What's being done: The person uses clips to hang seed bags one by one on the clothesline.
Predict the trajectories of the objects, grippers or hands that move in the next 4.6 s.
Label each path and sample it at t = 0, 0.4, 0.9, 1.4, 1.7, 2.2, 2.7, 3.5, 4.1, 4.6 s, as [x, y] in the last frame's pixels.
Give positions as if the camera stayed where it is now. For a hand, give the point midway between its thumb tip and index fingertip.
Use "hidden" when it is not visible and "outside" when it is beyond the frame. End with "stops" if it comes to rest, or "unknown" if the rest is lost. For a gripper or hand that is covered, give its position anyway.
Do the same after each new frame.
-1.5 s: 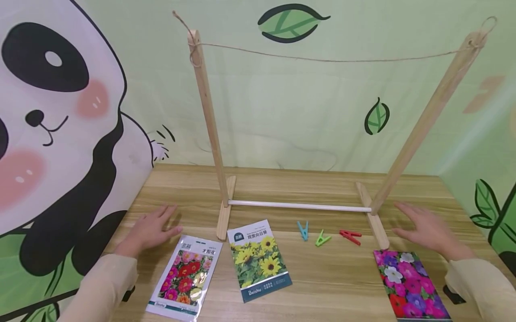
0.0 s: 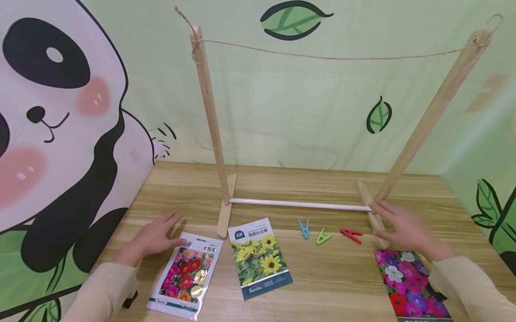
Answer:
right hand: [360, 215] [353, 216] [345, 217] [336, 217] [332, 217] [325, 217] [320, 218] [312, 217] [305, 217] [301, 217]

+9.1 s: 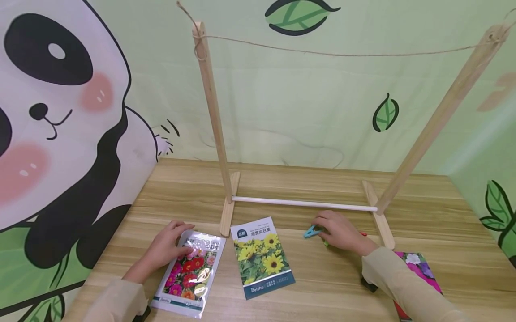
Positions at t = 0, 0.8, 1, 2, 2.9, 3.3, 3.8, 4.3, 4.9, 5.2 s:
white seed packet with red and pink flowers: [189, 273] [190, 274] [190, 274] [192, 273] [194, 273] [195, 272] [201, 269] [204, 267] [209, 262] [212, 259]
blue clothespin: [311, 232] [311, 227] [310, 225] [308, 224] [307, 222] [307, 221] [307, 218] [307, 216] [307, 212] [306, 210]
left hand: [197, 233] [196, 231] [195, 232] [196, 230] [197, 228] [197, 228] [197, 226] [200, 222] [203, 219] [206, 217]
right hand: [307, 224] [307, 219] [307, 218] [305, 217] [303, 215] [303, 214] [303, 212] [303, 210] [301, 208] [300, 206]

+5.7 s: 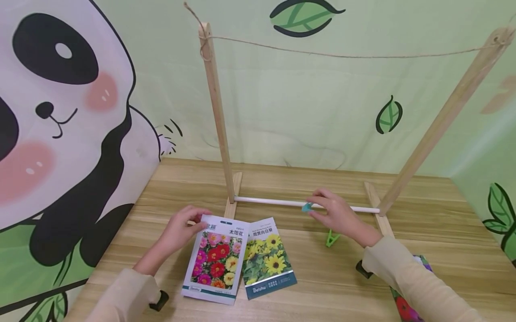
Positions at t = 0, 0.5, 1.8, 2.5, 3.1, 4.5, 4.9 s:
white seed packet with red and pink flowers: [217, 258] [219, 256] [229, 248] [232, 244] [231, 237] [239, 215] [241, 209]
blue clothespin: [307, 207] [308, 206] [302, 196] [301, 189] [300, 186] [299, 175] [299, 169]
left hand: [211, 215] [212, 214] [219, 206] [223, 203] [222, 197] [222, 179] [222, 174]
right hand: [300, 203] [299, 200] [295, 192] [295, 185] [294, 182] [292, 172] [292, 168]

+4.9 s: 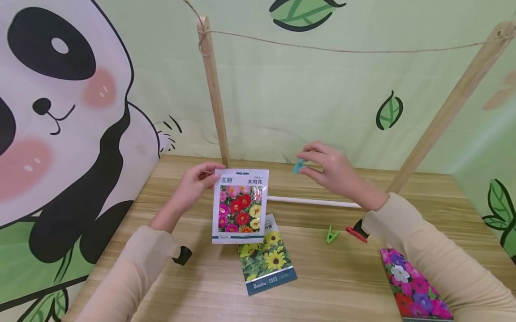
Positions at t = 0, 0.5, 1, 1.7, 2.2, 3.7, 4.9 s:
white seed packet with red and pink flowers: [241, 206] [242, 200] [243, 194] [245, 184] [246, 176] [250, 153] [251, 137]
blue clothespin: [299, 165] [301, 158] [301, 148] [300, 137] [299, 128] [302, 98] [303, 77]
left hand: [222, 171] [222, 164] [223, 159] [223, 149] [222, 142] [222, 120] [220, 103]
right hand: [292, 165] [294, 157] [294, 148] [293, 138] [293, 129] [296, 98] [297, 78]

